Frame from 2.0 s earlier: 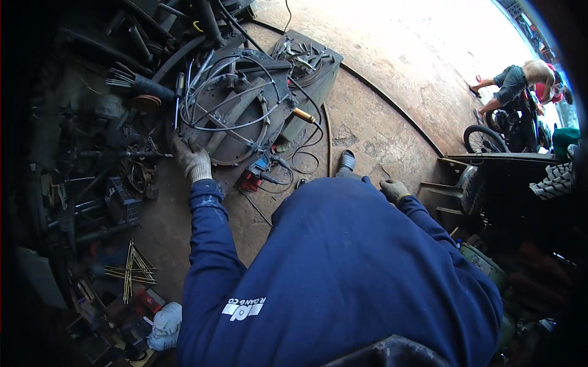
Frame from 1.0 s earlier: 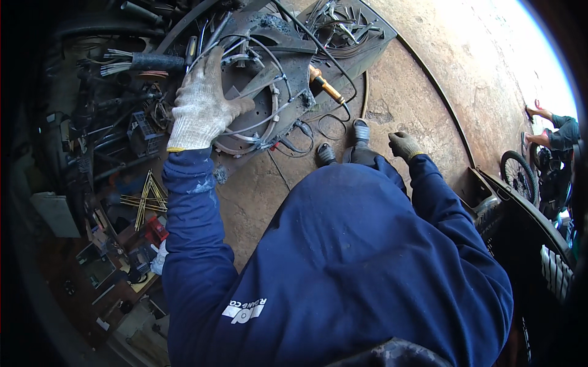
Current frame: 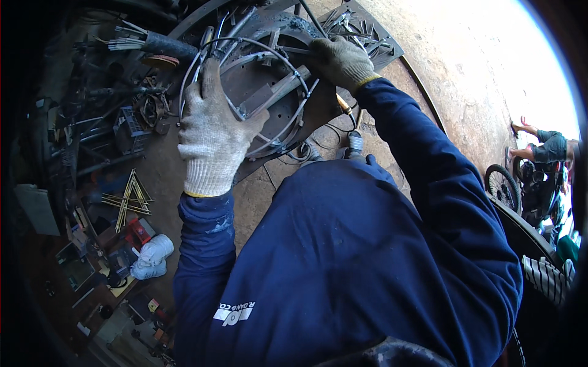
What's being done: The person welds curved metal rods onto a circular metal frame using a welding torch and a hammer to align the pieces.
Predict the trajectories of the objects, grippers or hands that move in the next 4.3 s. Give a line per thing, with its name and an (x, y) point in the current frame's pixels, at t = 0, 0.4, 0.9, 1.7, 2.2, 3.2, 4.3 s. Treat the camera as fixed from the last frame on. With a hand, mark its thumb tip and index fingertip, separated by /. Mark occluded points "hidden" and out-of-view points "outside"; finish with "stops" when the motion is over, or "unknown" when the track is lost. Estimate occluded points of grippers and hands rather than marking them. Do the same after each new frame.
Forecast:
circular welded wire frame: (246, 94) (248, 95) (252, 101) (267, 80) (268, 82) (271, 80) (273, 78)
metal hammer: (287, 48) (287, 39) (364, 20) (373, 121) (354, 122) (356, 106) (364, 111)
left hand: (259, 114)/(211, 64) (262, 117)/(225, 61) (282, 120)/(247, 64) (299, 89)/(295, 33) (294, 88)/(291, 31) (292, 92)/(296, 35) (297, 86)/(300, 33)
right hand: (310, 60)/(315, 46) (316, 52)/(321, 45) (362, 38)/(363, 45) (383, 141)/(381, 131) (367, 141)/(365, 131) (371, 134)/(372, 131) (374, 137)/(374, 134)

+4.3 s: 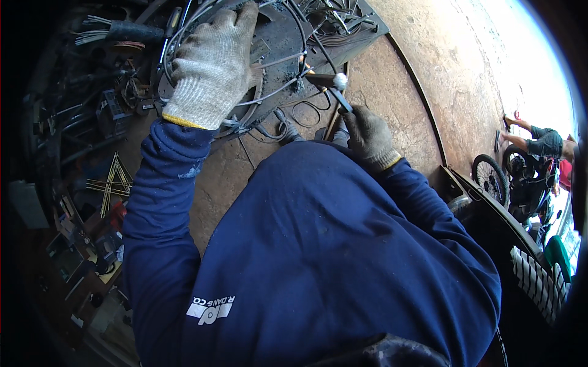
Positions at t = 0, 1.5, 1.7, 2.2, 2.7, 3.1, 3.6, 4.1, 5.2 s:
circular welded wire frame: (239, 55) (261, 43) (263, 46) (281, 56) (278, 56) (293, 45) (286, 33) (268, 41) (254, 51)
metal hammer: (331, 87) (363, 80) (362, 78) (356, 87) (355, 88) (358, 88) (361, 85) (359, 84) (358, 77)
left hand: (253, 62)/(254, 6) (239, 50)/outside (240, 56)/outside (252, 64)/(218, 0) (247, 63)/(215, 3) (262, 71)/outside (266, 80)/outside (261, 78)/outside (274, 73)/(264, 13)
right hand: (344, 116)/(345, 112) (364, 109)/(363, 109) (364, 107)/(364, 110) (360, 116)/(362, 120) (360, 117)/(362, 121) (361, 118)/(362, 122) (363, 115)/(366, 120) (363, 113)/(364, 118) (361, 112)/(357, 110)

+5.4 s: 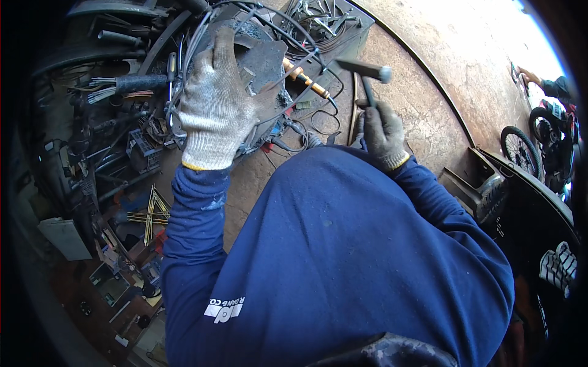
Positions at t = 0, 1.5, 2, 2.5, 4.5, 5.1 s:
circular welded wire frame: (250, 73) (301, 122) (307, 127) (311, 127) (307, 124) (307, 123)
metal hammer: (365, 77) (346, 67) (311, 84) (310, 85) (296, 81) (294, 82)
left hand: (271, 84)/(228, 31) (322, 119)/(292, 150) (336, 118)/(302, 142) (335, 116)/(303, 142) (331, 116)/(303, 142) (329, 115)/(296, 145)
right hand: (368, 108)/(361, 104) (374, 92)/(367, 88) (346, 101)/(344, 98) (340, 101)/(340, 95) (331, 92)/(338, 97) (334, 97)/(336, 91)

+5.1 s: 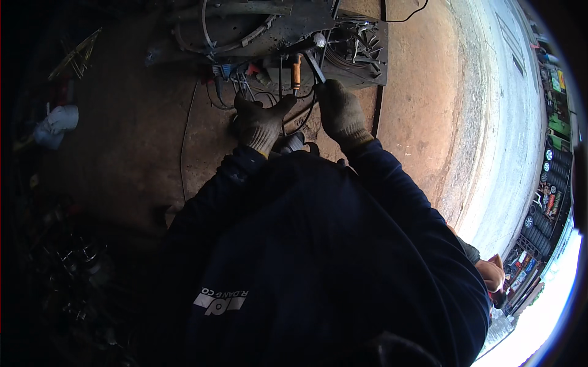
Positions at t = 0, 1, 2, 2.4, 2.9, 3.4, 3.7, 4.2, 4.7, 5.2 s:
circular welded wire frame: (270, 87) (271, 88) (299, 90) (309, 86) (308, 89) (298, 94) (290, 95) (288, 93) (281, 90) (276, 91)
metal hammer: (307, 51) (304, 60) (379, 69) (389, 73) (388, 77) (377, 72) (371, 69) (373, 67) (376, 70) (339, 12)
left hand: (292, 99)/(241, 95) (292, 101)/(242, 96) (303, 135)/(250, 86) (308, 139)/(266, 86) (296, 143)/(268, 90) (300, 140)/(245, 87) (289, 131)/(240, 82) (288, 130)/(231, 78) (280, 123)/(226, 73) (275, 129)/(220, 76)
right hand: (317, 90)/(321, 89) (313, 96)/(318, 95) (339, 113)/(334, 104) (349, 112)/(343, 106) (348, 115)/(342, 108) (338, 113)/(333, 110) (334, 109)/(331, 104) (333, 107)/(330, 101) (348, 98)/(340, 101) (340, 36)/(333, 42)

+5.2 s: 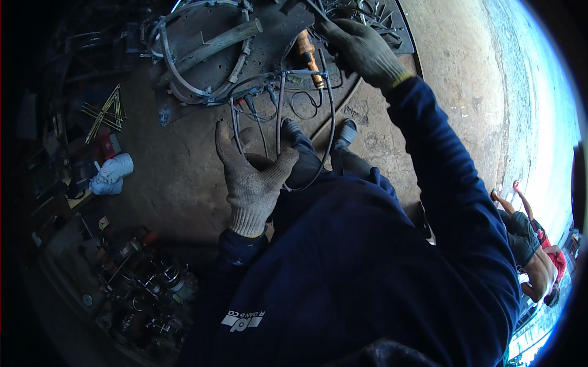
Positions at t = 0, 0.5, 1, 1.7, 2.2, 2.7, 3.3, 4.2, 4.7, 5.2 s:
circular welded wire frame: (282, 119) (272, 119) (276, 120) (276, 115) (274, 118) (283, 106) (286, 112) stops
metal hammer: (308, 5) (268, 1) outside outside outside outside hidden hidden hidden hidden
welding electrode holder: hidden hidden hidden hidden hidden hidden (428, 79) (368, 91) (362, 92) (360, 97)
left hand: (294, 157)/(224, 125) (289, 156)/(220, 127) (289, 154)/(225, 127) (289, 143)/(229, 120) (289, 150)/(238, 122) (303, 127)/(247, 124) (309, 126)/(250, 128) (311, 129)/(250, 125) (310, 128)/(253, 127) (310, 129)/(255, 128)
right hand: (324, 30)/(325, 35) (287, 31)/(286, 16) (275, 18)/(277, 6) outside unknown

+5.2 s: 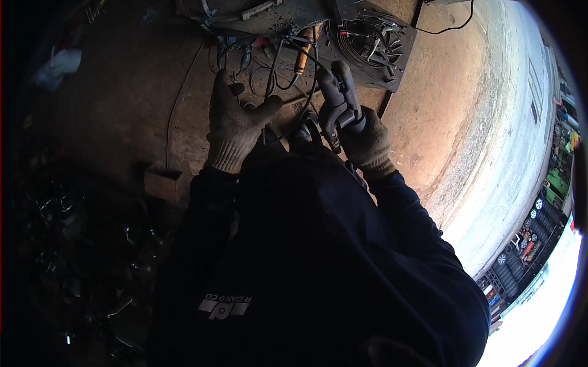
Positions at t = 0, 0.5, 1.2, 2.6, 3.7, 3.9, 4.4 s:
circular welded wire frame: (268, 77) (269, 78) (271, 81) (270, 82) (266, 80) (258, 78) (251, 79)
welding electrode holder: (339, 101) (331, 102) (333, 97) (340, 96) (362, 94) (377, 94) (404, 92)
left hand: (281, 103)/(225, 74) (277, 102)/(228, 73) (286, 99)/(225, 68) (283, 101)/(228, 73) (279, 102)/(221, 72) (274, 104)/(213, 75) (280, 115)/(220, 74)
right hand: (337, 125)/(351, 109) (339, 122)/(349, 106) (339, 128)/(338, 109) (337, 128)/(350, 109) (349, 121)/(358, 108) (356, 119)/(364, 107) (377, 109)/(381, 99)

